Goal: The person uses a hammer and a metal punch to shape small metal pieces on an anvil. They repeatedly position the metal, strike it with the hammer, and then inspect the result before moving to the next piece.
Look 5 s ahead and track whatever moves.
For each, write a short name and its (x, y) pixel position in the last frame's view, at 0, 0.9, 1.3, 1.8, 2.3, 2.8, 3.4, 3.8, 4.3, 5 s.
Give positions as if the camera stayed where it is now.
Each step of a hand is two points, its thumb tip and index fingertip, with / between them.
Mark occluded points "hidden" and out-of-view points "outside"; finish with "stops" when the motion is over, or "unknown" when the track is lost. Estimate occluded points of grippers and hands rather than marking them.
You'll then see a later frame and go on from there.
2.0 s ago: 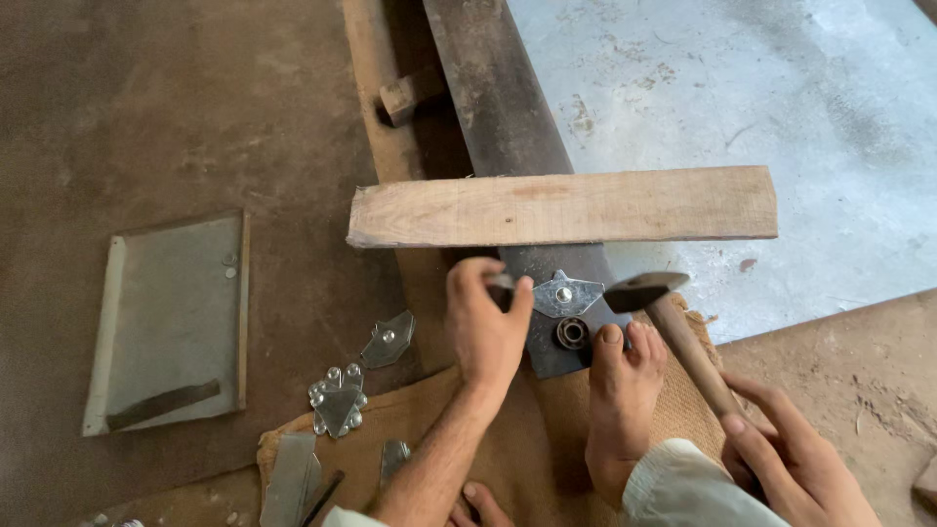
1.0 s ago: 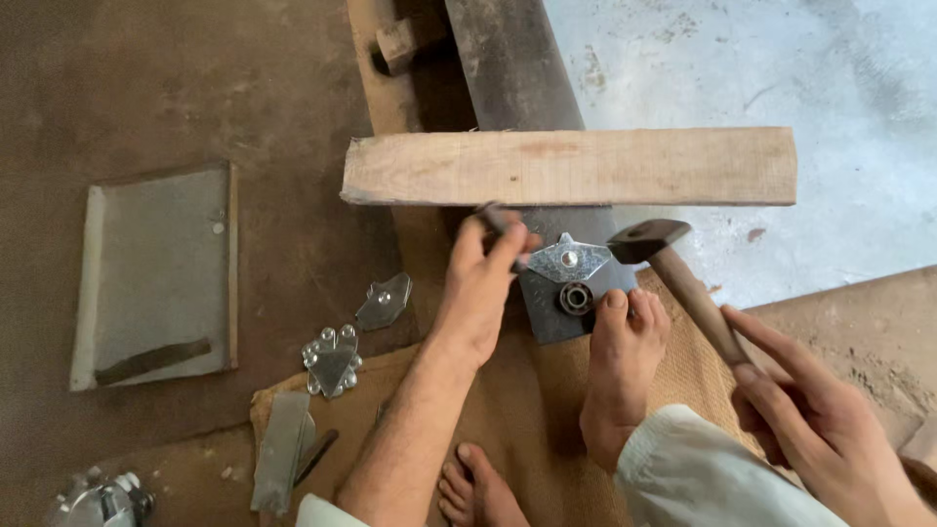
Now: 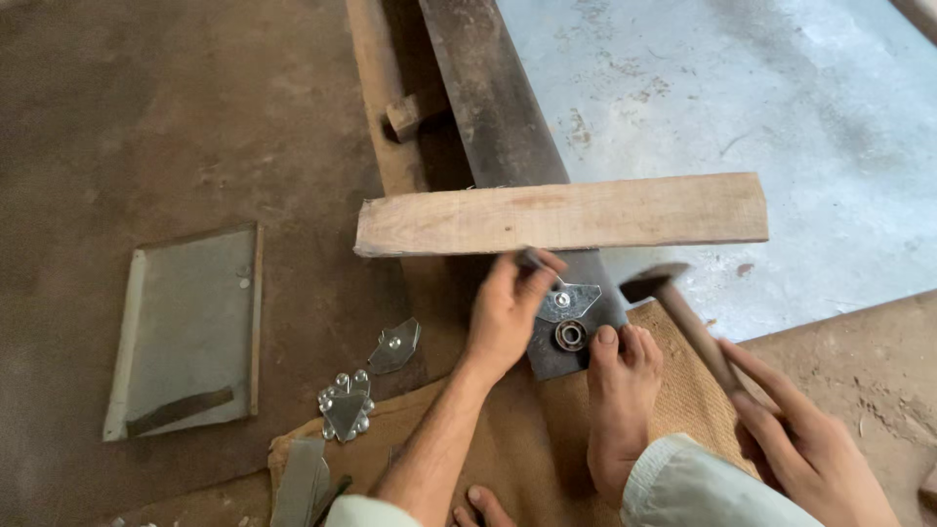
wooden-handled hammer: (688, 325) (735, 443) stops
thick blunt metal punch: (531, 263) hidden hidden hidden hidden hidden hidden hidden hidden (340, 514)
diamond-shaped metal piece: (565, 300) (390, 341) (401, 344) (335, 376) (190, 456) (183, 470) stops
stack of diamond-shaped metal pieces: (394, 344) (394, 344) (406, 351) (341, 378) (194, 458) (183, 474) stops
rectangular sheet metal strip: (299, 482) (299, 482) (299, 482) (299, 482) (299, 482) (304, 452) (283, 462) hidden hidden outside
small angular sheet metal piece: hidden hidden hidden hidden (292, 475) (292, 475) (292, 475) (292, 475) (231, 455) (187, 474)
left hand: (552, 277)/(548, 266) (394, 353)/(362, 331) (407, 365)/(377, 335) (347, 390)/(335, 381) (209, 453)/(169, 466) (304, 494)/(258, 469) (282, 505)/(250, 492) (279, 485)/(254, 475) (246, 461)/(234, 460) outside/(339, 511)
right hand: (718, 369)/(719, 334) (466, 470)/(471, 481) (463, 474)/(471, 478) (467, 467)/(467, 464) (470, 467)/(461, 486) (478, 476)/(471, 486) (478, 478)/(470, 490) (474, 476)/(465, 495) (475, 472)/(455, 492) (481, 483)/(477, 486)

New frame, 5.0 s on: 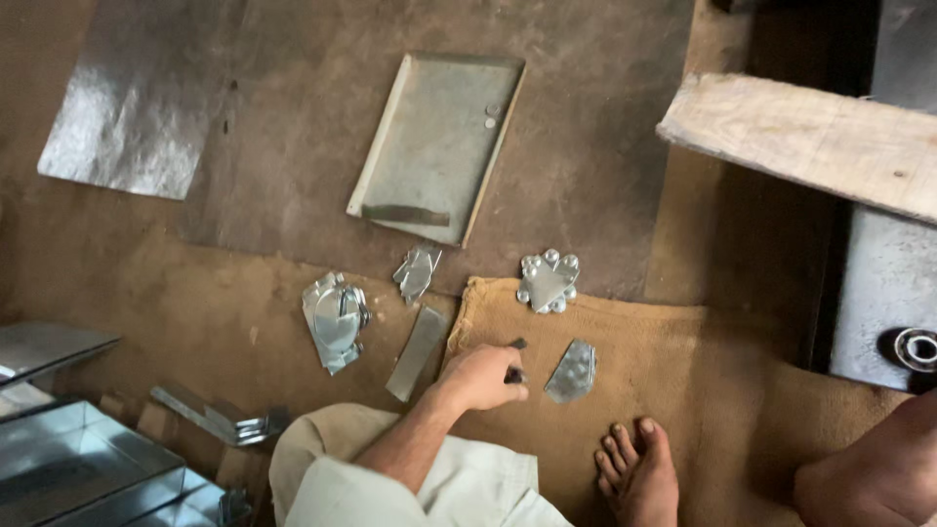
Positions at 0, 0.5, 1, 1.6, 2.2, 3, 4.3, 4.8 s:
thick blunt metal punch: (514, 375) (506, 413) stops
stack of notched metal discs: (338, 316) (338, 316) (339, 315) (318, 313) (751, 300) outside (877, 331) (902, 340)
left hand: (523, 392)/(515, 372) (474, 324)/(461, 314) (355, 303)/(330, 331) (336, 302)/(312, 310) (752, 304)/(717, 277) outside (817, 320)/(806, 311) (841, 326)/(821, 321)
right hand: (653, 423)/(632, 420) (653, 417)/(619, 418) (649, 412)/(628, 424) (620, 399)/(615, 399) (893, 474)/(921, 439) outside (733, 428)/(728, 381) outside

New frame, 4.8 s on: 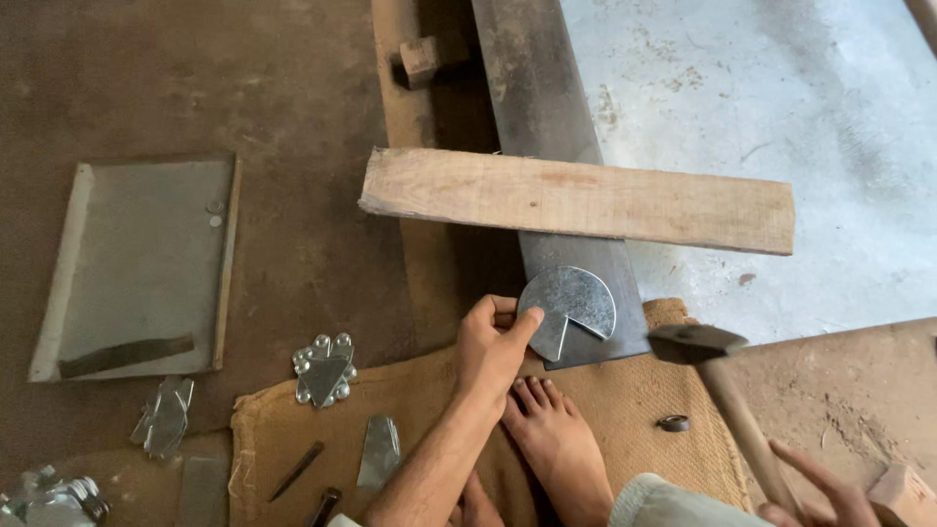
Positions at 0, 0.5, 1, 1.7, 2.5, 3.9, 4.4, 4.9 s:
wooden-handled hammer: (729, 403) (676, 387) (661, 366) (678, 351) (694, 404) (733, 438) stops
stack of notched metal discs: (567, 310) (566, 310) (564, 312) (563, 312) (553, 322) (516, 487) (566, 446) (545, 466)
left hand: (536, 313)/(527, 313) (538, 311)/(527, 313) (540, 318)/(528, 328) (551, 332)/(535, 348) (549, 353)/(538, 371) (504, 457)/(496, 443) (526, 446)/(526, 401) (526, 462)/(533, 419)
right hand: (695, 459)/(702, 396) (732, 481)/(733, 429) (709, 448)/(704, 384) (729, 458)/(722, 393) (749, 495)/(739, 446) (551, 496)/(502, 409) (540, 485)/(531, 416) (535, 522)/(539, 391)

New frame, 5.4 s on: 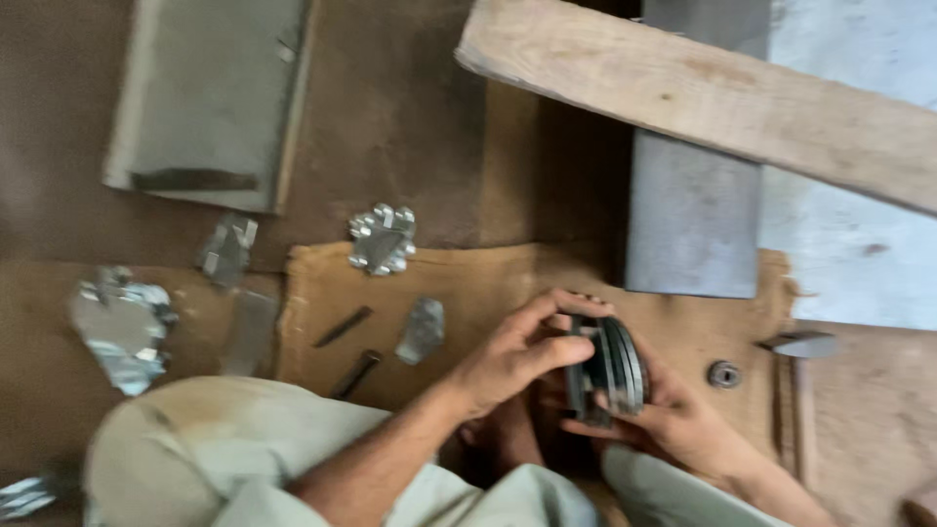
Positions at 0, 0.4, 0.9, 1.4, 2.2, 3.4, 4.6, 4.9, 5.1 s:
stack of notched metal discs: (605, 366) (587, 363) (592, 357) (615, 350) (606, 333) (649, 339) (662, 354) stops
stack of notched metal discs: hidden hidden (552, 331) (534, 306) (491, 265) stops
single notched metal disc: hidden hidden hidden hidden hidden hidden (475, 242) (469, 261) (481, 262)
left hand: (579, 349)/(598, 318) (589, 352)/(586, 318) (567, 335)/(579, 306) (503, 294)/(509, 261) (595, 336)/(609, 271) (501, 243)/(469, 189) (480, 259)/(456, 199) (479, 258)/(460, 211) (465, 240)/(460, 227)
right hand: (608, 401)/(599, 323) (601, 395)/(602, 319) (591, 380)/(594, 314) (592, 367)/(609, 301) (600, 364)/(591, 293) (638, 369)/(636, 299) (646, 378)/(662, 301) (649, 382)/(666, 311) (650, 380)/(667, 311)

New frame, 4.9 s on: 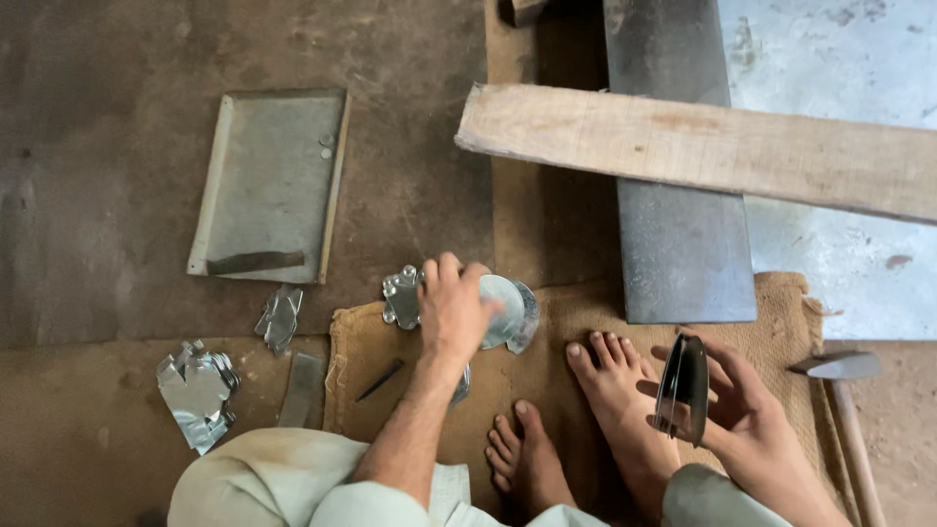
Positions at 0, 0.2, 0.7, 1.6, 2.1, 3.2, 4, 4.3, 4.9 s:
thin pointed metal punch: (381, 379) (381, 379) (381, 379) (381, 379) (381, 379) (381, 379) (687, 101) (670, 205) (774, 171)
stack of notched metal discs: (684, 386) (682, 387) (668, 359) (701, 281) (701, 298) (653, 312) (724, 330) (716, 325) (706, 261)
single notched metal disc: (493, 310) (504, 310) (576, 315) (701, 281) (701, 298) (653, 312) (724, 330) (716, 325) (706, 261)
wooden plank: (703, 148) (703, 148) (703, 148) (703, 148) (703, 148) (703, 148) (700, 147) (698, 217) (711, 210)
left hand: (502, 307)/(481, 265) (487, 291)/(481, 280) (539, 298)/(547, 287) (669, 301)/(668, 230) (668, 339)/(644, 259) (409, 385)/(392, 345) (677, 193)/(701, 55) (663, 266)/(665, 172) (758, 217)/(766, 196)
right hand: (674, 413)/(685, 342) (675, 411)/(686, 342) (675, 393)/(694, 305) (718, 314)/(751, 264) (711, 324)/(772, 268) (693, 347)/(712, 304) (764, 369)/(793, 348) (763, 358)/(786, 333) (713, 272)/(749, 253)

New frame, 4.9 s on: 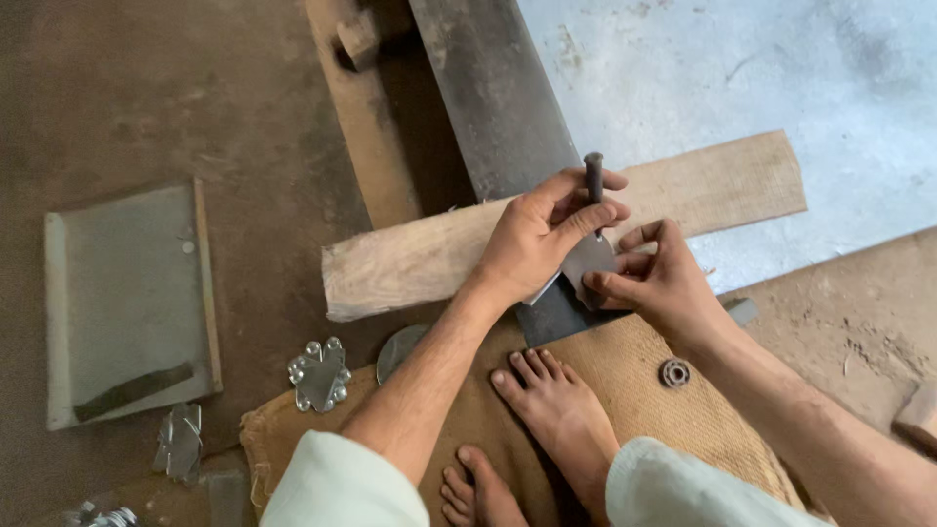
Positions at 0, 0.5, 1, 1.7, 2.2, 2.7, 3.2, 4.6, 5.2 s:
wooden-handled hammer: (741, 315) (747, 371) (796, 303) (623, 278) (625, 274) (660, 228) (776, 353) (749, 420) (749, 420)
thin pointed metal punch: (594, 187) (593, 224) (603, 227) (491, 160) (491, 223) (508, 221) (536, 249) (223, 424) (371, 412)
stack of notched metal discs: (586, 263) (585, 283) (585, 282) (555, 264) (555, 264) (555, 264) (575, 261) (288, 305) (288, 305)
single notched metal disc: (586, 263) (585, 283) (585, 282) (555, 264) (555, 264) (555, 264) (575, 262) (352, 384) (541, 435)
left hand: (611, 218)/(613, 194) (615, 229)/(614, 207) (617, 235)/(616, 212) (526, 173)/(533, 162) (544, 218)/(539, 195) (548, 226)/(537, 203) (570, 280)/(529, 233) (316, 403)/(290, 408) (426, 395)/(395, 420)
right hand: (596, 270)/(622, 243) (752, 410)/(777, 399) (823, 357)/(820, 285) (644, 318)/(641, 264) (655, 320)/(653, 266) (679, 291)/(668, 210) (781, 389)/(792, 340) (591, 439)/(575, 413) (572, 436)/(564, 398)

